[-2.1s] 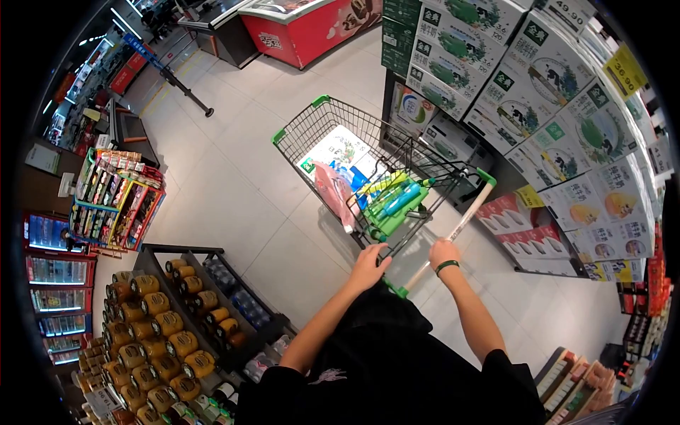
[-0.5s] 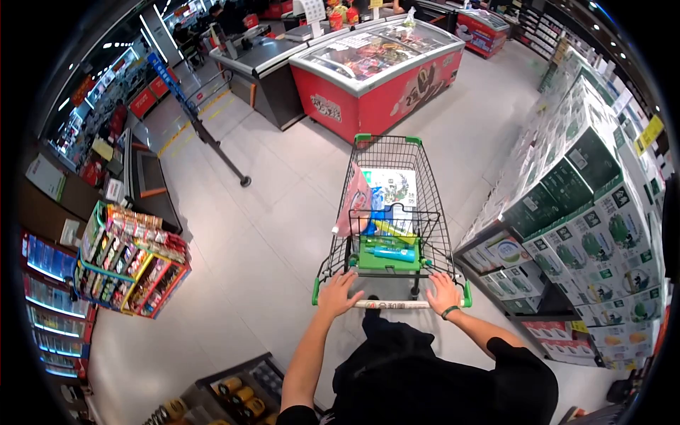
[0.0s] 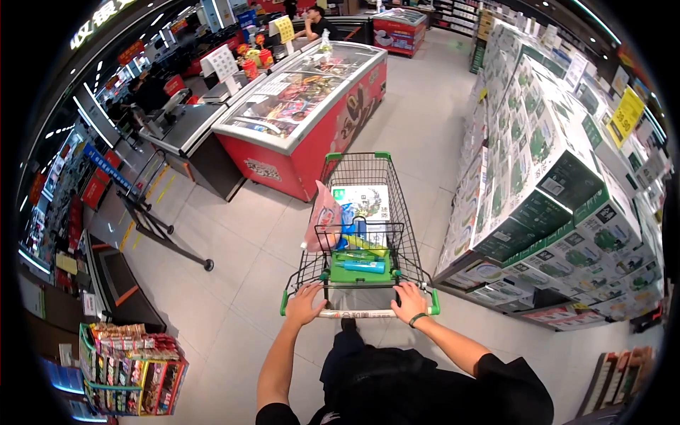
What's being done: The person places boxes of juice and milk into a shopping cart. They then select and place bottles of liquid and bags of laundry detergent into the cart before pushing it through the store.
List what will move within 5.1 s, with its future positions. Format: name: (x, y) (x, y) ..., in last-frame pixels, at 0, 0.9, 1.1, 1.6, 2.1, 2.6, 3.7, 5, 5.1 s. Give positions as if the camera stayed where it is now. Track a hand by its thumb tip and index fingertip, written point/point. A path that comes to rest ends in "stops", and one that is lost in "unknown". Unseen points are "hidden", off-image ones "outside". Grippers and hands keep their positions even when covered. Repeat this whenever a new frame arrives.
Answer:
shopping cart with green trim: (360, 234) (399, 141) (408, 124) (420, 102) (425, 85) (431, 74) (438, 57) (449, 51) (451, 51)
left hand: (326, 303)/(321, 287) (364, 178)/(362, 166) (380, 153)/(377, 147) (397, 122)/(394, 117) (405, 99)/(403, 95) (413, 84)/(412, 82) (425, 62)/(423, 61) (433, 52)/(434, 51) (435, 52)/(435, 52)
right hand: (392, 303)/(395, 288) (419, 187)/(422, 189) (430, 162)/(433, 165) (438, 129)/(440, 128) (441, 108)/(443, 102) (444, 94)/(445, 94) (448, 70)/(450, 70) (451, 59)/(453, 61) (452, 59)/(453, 61)

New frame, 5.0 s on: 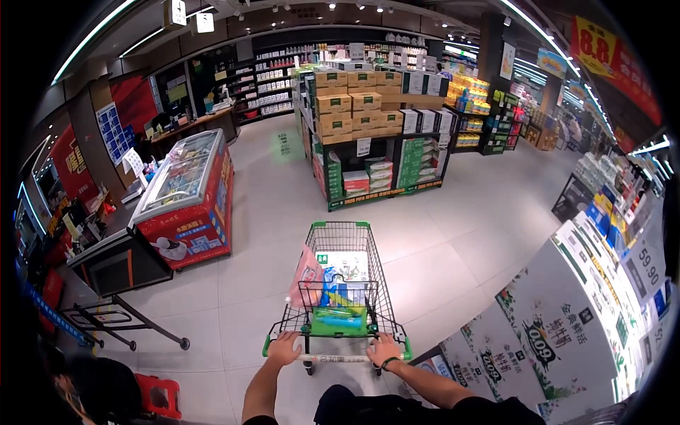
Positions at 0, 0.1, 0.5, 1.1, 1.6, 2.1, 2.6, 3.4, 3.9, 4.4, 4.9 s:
shopping cart with green trim: (339, 292) (342, 281) (357, 244) (390, 209) (416, 188) (434, 175) (447, 164) (468, 156) (478, 152) (482, 146) (485, 141)
left hand: (300, 348)/(298, 334) (302, 334)/(301, 321) (317, 286)/(316, 275) (354, 239)/(354, 231) (386, 210)/(384, 205) (410, 188)/(409, 185) (426, 175)/(426, 172) (450, 164)/(450, 161) (462, 159)/(462, 158) (471, 153)/(471, 151) (476, 147)/(476, 145)
right hand: (368, 349)/(373, 342) (368, 337)/(372, 335) (373, 296)/(378, 298) (401, 250)/(405, 254) (424, 220)/(428, 224) (444, 201)/(446, 204) (457, 188)/(457, 191) (478, 176)/(479, 179) (488, 170)/(488, 172) (494, 163)/(495, 165) (497, 156)/(498, 158)

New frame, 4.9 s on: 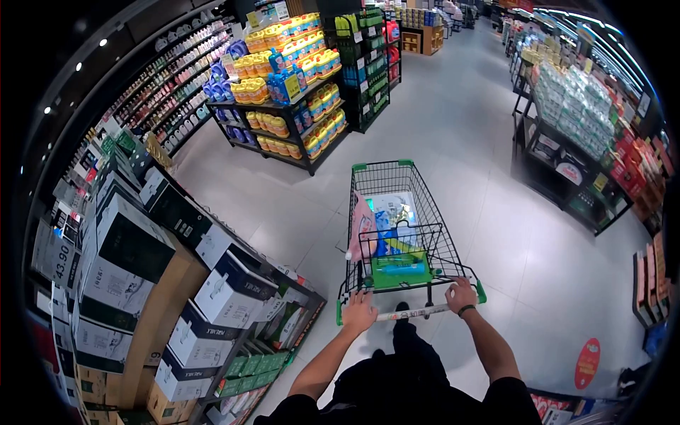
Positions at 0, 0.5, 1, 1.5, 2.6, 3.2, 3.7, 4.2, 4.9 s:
shopping cart with green trim: (395, 239) (400, 175) (399, 133) (394, 101) (395, 71) (390, 62) (387, 64) (387, 66) (389, 69)
yellow-green spray bottle: (399, 245) (399, 245) (399, 245) (399, 245) (399, 245) (399, 245) (399, 245) (392, 97) (399, 89)
left hand: (372, 308)/(369, 293) (376, 234)/(372, 220) (372, 172)/(371, 165) (371, 130)/(371, 125) (380, 90)/(377, 91) (378, 78)/(376, 75) (377, 74)/(375, 72) stops
right hand: (448, 292)/(451, 294) (440, 223)/(443, 224) (429, 170)/(431, 173) (418, 130)/(421, 131) (410, 92)/(406, 91) (407, 74)/(403, 77) (407, 78)/(407, 80) (391, 91)/(393, 94) (394, 82)/(395, 86)

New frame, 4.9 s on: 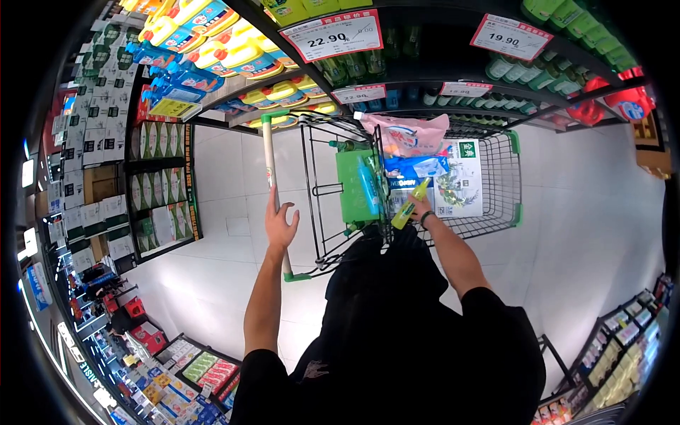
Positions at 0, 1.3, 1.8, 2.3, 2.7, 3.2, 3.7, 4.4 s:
yellow-green spray bottle: (410, 204) (461, 92) (436, 60) outside outside outside outside outside
right hand: (408, 193)/(413, 191) (483, 60)/(457, 68) (451, 6)/(431, 23) unknown

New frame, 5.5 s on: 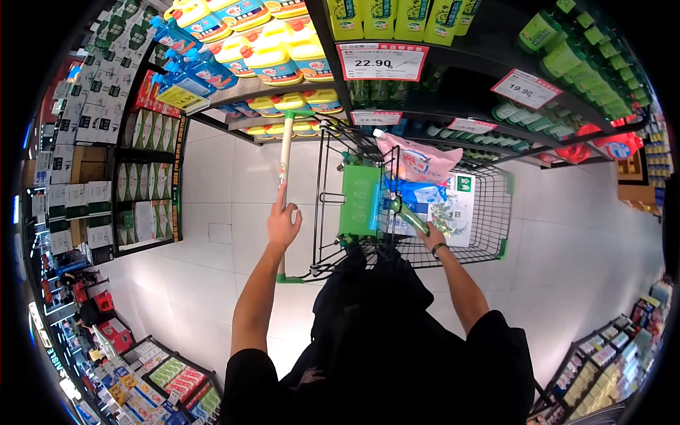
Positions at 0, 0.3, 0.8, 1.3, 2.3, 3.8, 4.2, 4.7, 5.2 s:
dark green spray bottle: (411, 218) (427, 216) (441, 212) (422, 219) (441, 95) hidden hidden hidden hidden
light blue spray bottle: (375, 206) (375, 206) (375, 206) (375, 206) (375, 206) (375, 206) (376, 211) (376, 214) (388, 213)
right hand: (415, 232)/(424, 222) (437, 234)/(441, 227) (451, 204)/(453, 193) (437, 190)/(435, 192) (441, 95)/(445, 80) (397, 190)/(387, 194) (398, 188)/(389, 193) (386, 185)/(386, 193) (405, 194)/(406, 201)

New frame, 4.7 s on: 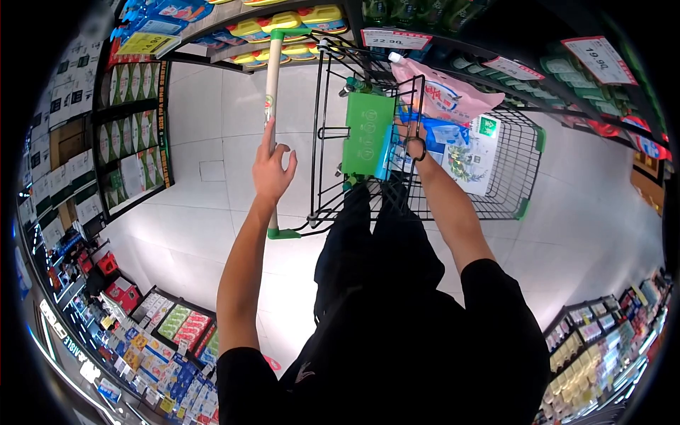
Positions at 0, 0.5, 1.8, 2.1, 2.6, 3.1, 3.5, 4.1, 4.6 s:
light blue spray bottle: (387, 152) (401, 151) (484, 282) (479, 303) (554, 157) (508, 84) (482, 68) (469, 55) (457, 53)
right hand: (399, 118)/(397, 126) (420, 130)/(421, 137) (484, 148)/(466, 153) (478, 148)/(461, 154) (531, 103)/(527, 93) (510, 79)/(513, 76) (497, 74)/(497, 73) (466, 64)/(469, 58) (453, 54)/(459, 49)

